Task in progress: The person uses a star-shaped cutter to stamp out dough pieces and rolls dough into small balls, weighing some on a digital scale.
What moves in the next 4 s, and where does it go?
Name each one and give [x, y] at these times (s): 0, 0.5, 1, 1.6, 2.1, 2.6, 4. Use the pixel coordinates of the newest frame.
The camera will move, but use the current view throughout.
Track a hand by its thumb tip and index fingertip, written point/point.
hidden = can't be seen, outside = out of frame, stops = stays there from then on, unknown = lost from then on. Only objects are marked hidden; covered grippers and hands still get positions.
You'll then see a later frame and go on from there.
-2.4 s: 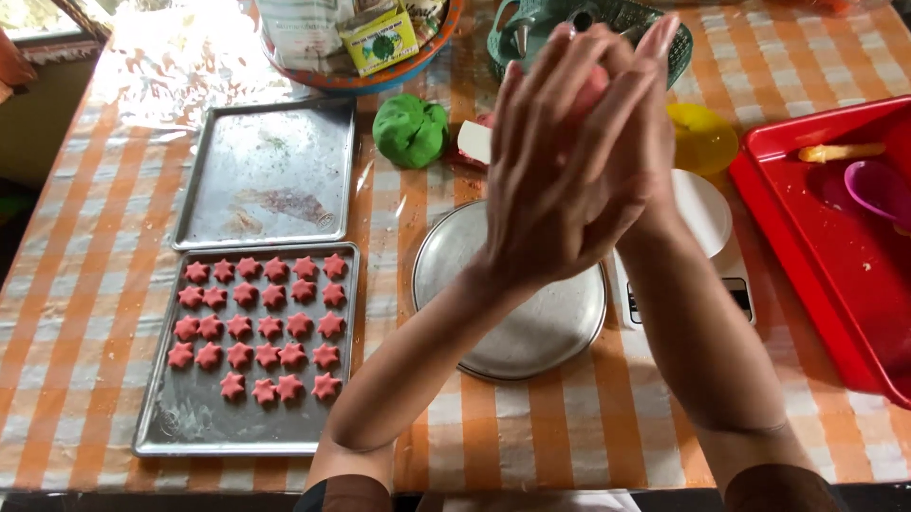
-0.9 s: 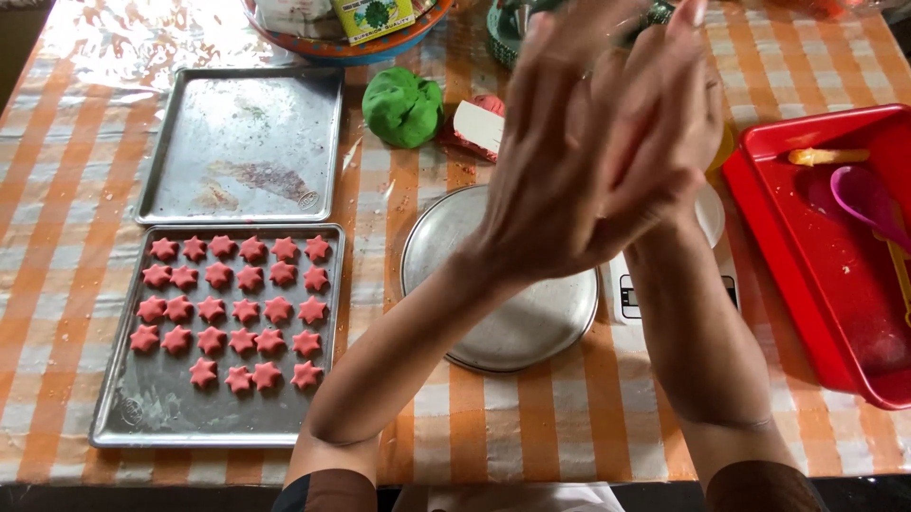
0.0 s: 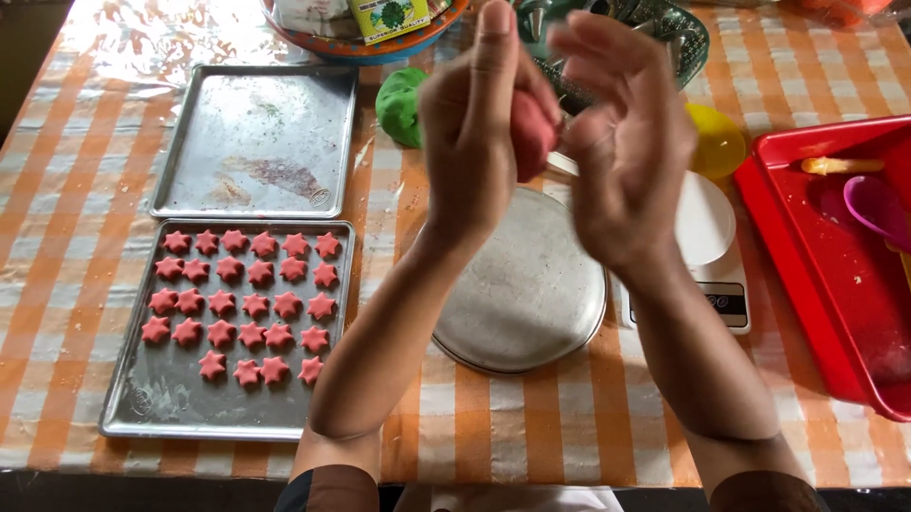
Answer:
pink dough ball: [524, 134] [634, 103] [619, 106] [599, 110] [526, 82] [526, 74] [498, 146]
left hand: [501, 25]/[555, 117] [689, 160]/[596, 12] [701, 164]/[702, 58] [611, 78]/[610, 110] [464, 22]/[519, 31] [439, 24]/[513, 29] [366, 28]/outside
right hand: [585, 121]/[573, 29] [683, 35]/[647, 98] [686, 31]/[568, 53] [650, 147]/[607, 18] [671, 86]/[682, 105] [686, 72]/[677, 97] [499, 145]/[474, 124]

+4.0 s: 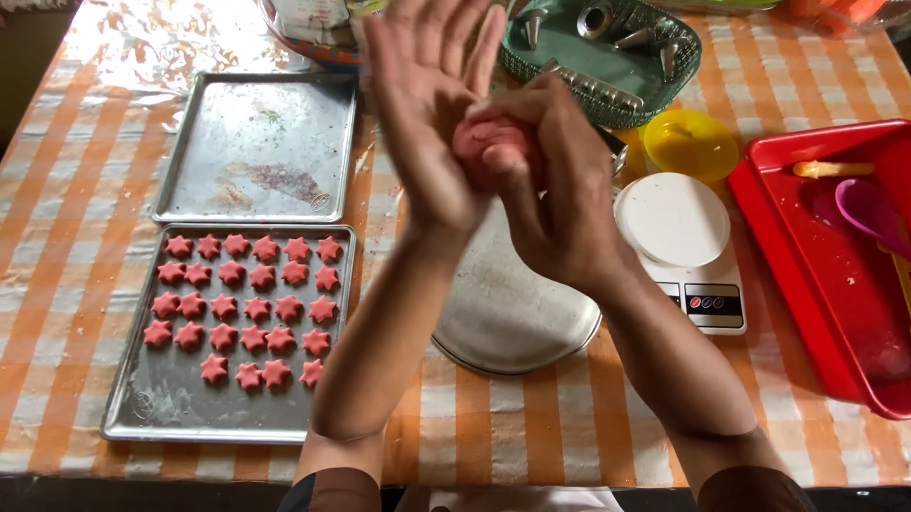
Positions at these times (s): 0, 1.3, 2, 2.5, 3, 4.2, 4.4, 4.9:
pink dough ball: [497, 151] [582, 151] [569, 160] [560, 167] [669, 117] [644, 119] [657, 119] [655, 115]
left hand: [370, 41]/outside [521, 102]/[542, 33] [577, 123]/[588, 142] [474, 61]/[555, 22] [646, 169]/[634, 46] [581, 109]/[574, 9] [586, 88]/outside [661, 184]/[643, 69]
right hand: [498, 149]/[474, 130] [623, 98]/[571, 127] [666, 50]/[517, 34] [538, 173]/[508, 97] [735, 74]/[714, 56] [626, 88]/[628, 29] [688, 86]/[644, 103] [769, 39]/[567, 11]

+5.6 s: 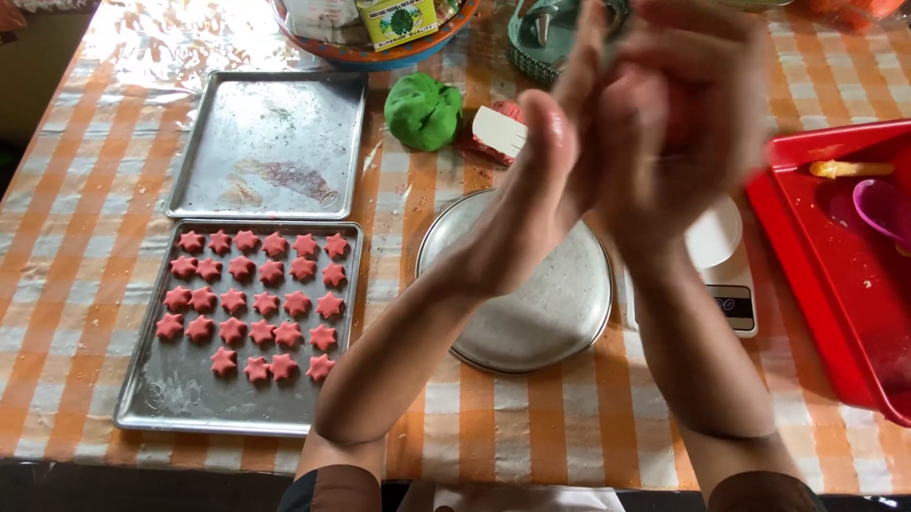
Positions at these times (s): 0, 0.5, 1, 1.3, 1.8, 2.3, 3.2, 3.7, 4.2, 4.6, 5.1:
pink dough ball: [658, 111] [701, 118] [540, 177] [610, 128] [691, 119] [526, 170] [684, 129] [515, 180] [662, 131] [606, 153] [522, 185]
left hand: [534, 96]/outside [685, 205]/[683, 47] [547, 118]/[563, 195] [529, 93]/[582, 11] [669, 174]/[629, 24] [532, 121]/[549, 193] [729, 235]/[733, 99] [514, 93]/[546, 199] [612, 139]/[562, 3] [751, 252]/[756, 127] [524, 90]/[553, 174]
right hand: [634, 80]/[632, 55] [860, 20]/[684, 77] [700, 89]/[550, 67] [581, 134]/[581, 56] [839, 25]/[709, 89] [681, 79]/[538, 52] [782, 41]/[696, 63] [656, 104]/[545, 57] [749, 57]/[646, 123] [842, 18]/[657, 59] [635, 124]/[585, 24]

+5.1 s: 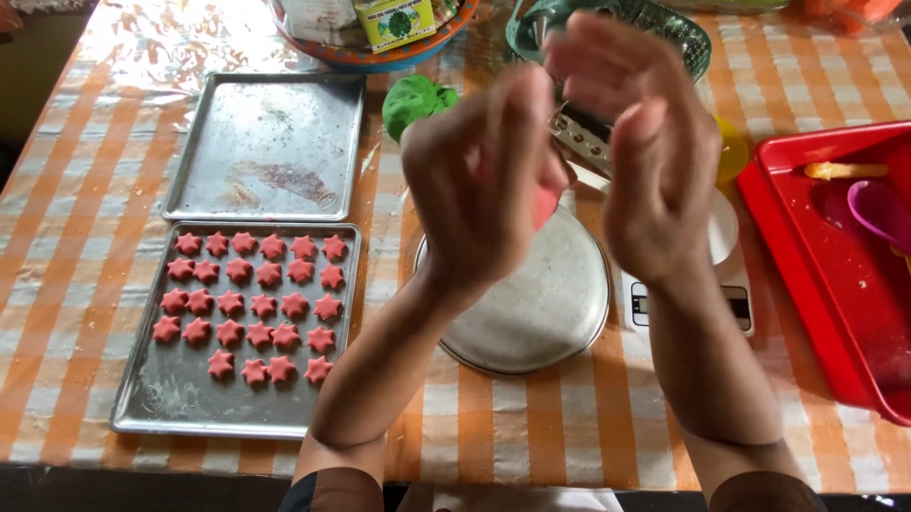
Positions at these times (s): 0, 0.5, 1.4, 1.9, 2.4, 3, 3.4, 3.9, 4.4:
pink dough ball: [524, 185] [703, 177] [551, 172] [719, 152] [684, 144] [634, 132] [703, 140] [697, 152] [688, 167]
left hand: [527, 90]/[554, 174] [617, 157]/outside [507, 68]/[591, 109] [693, 207]/[671, 33] [616, 197]/[593, 185] [630, 170]/[561, 7] [740, 261]/[694, 78] [630, 174]/[592, 183] [645, 182]/[626, 26]
right hand: [636, 124]/[585, 25] [806, 103]/[725, 172] [642, 154]/[608, 36] [889, 55]/[738, 141] [762, 58]/[540, 56] [701, 77]/[630, 96] [819, 19]/[736, 103] [748, 71]/[549, 54] [677, 139]/[651, 137]

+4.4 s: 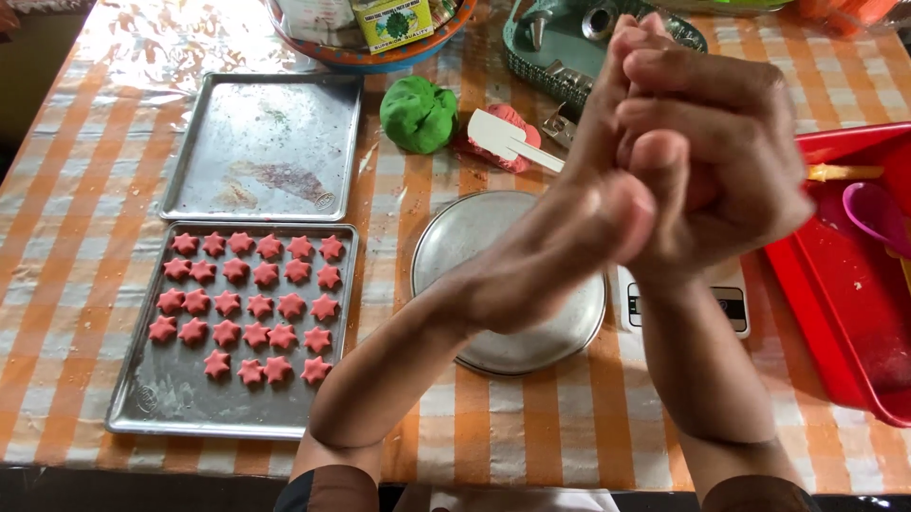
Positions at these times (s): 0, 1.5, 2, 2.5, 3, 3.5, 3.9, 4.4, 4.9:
pink dough ball: [680, 168] [669, 152] [623, 160] [574, 168] [607, 193] [696, 159] [667, 162] [631, 165] [640, 132]
left hand: [635, 183]/[619, 25] [607, 138]/[590, 7] [684, 202]/[666, 100] [536, 72]/[578, 70] [571, 98]/[602, 26] [726, 241]/[674, 65] [568, 130]/[577, 141] [532, 81]/[605, 9] [716, 221]/[713, 95]
right hand: [668, 140]/[644, 138] [720, 118]/[631, 160] [808, 38]/[555, 53] [568, 201]/[564, 52] [585, 170]/[558, 133] [852, 47]/[721, 133] [696, 65]/[541, 57] [588, 140]/[589, 125] [752, 3]/[623, 49]

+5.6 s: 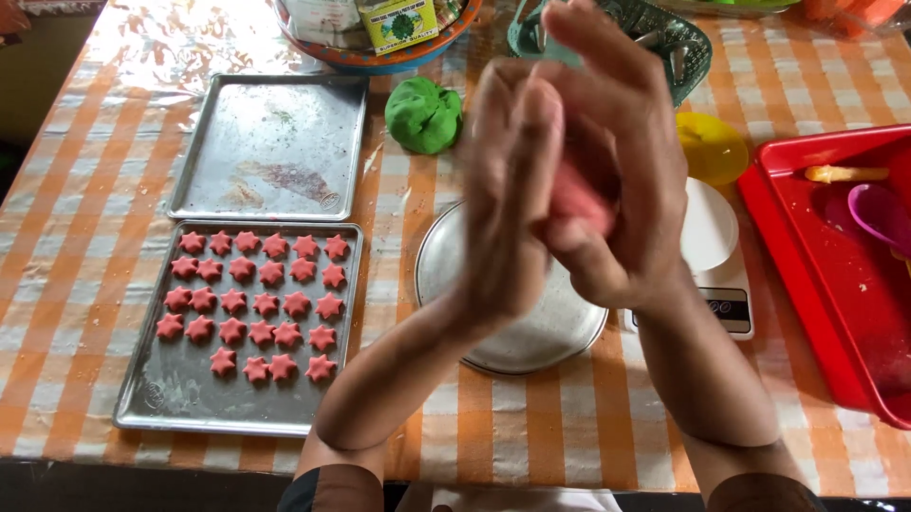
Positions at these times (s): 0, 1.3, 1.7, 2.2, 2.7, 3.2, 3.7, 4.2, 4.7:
pink dough ball: [576, 185] [541, 144] [598, 143] [535, 185] [555, 196] [553, 206] [525, 247] [546, 244] [545, 235]
left hand: [537, 106]/[572, 129] [531, 67]/[548, 127] [562, 158]/[566, 82] [507, 123]/[523, 34] [518, 173]/[547, 53] [506, 171]/[541, 81] [458, 160]/[513, 69] [504, 190]/[525, 87] [511, 206]/[543, 148]
right hand: [571, 211]/[546, 86] [605, 82]/[517, 94] [634, 90]/[557, 67] [611, 195]/[571, 77] [612, 187]/[613, 109] [603, 213]/[561, 63] [570, 294]/[552, 117] [579, 320]/[547, 149] [587, 270]/[557, 80]

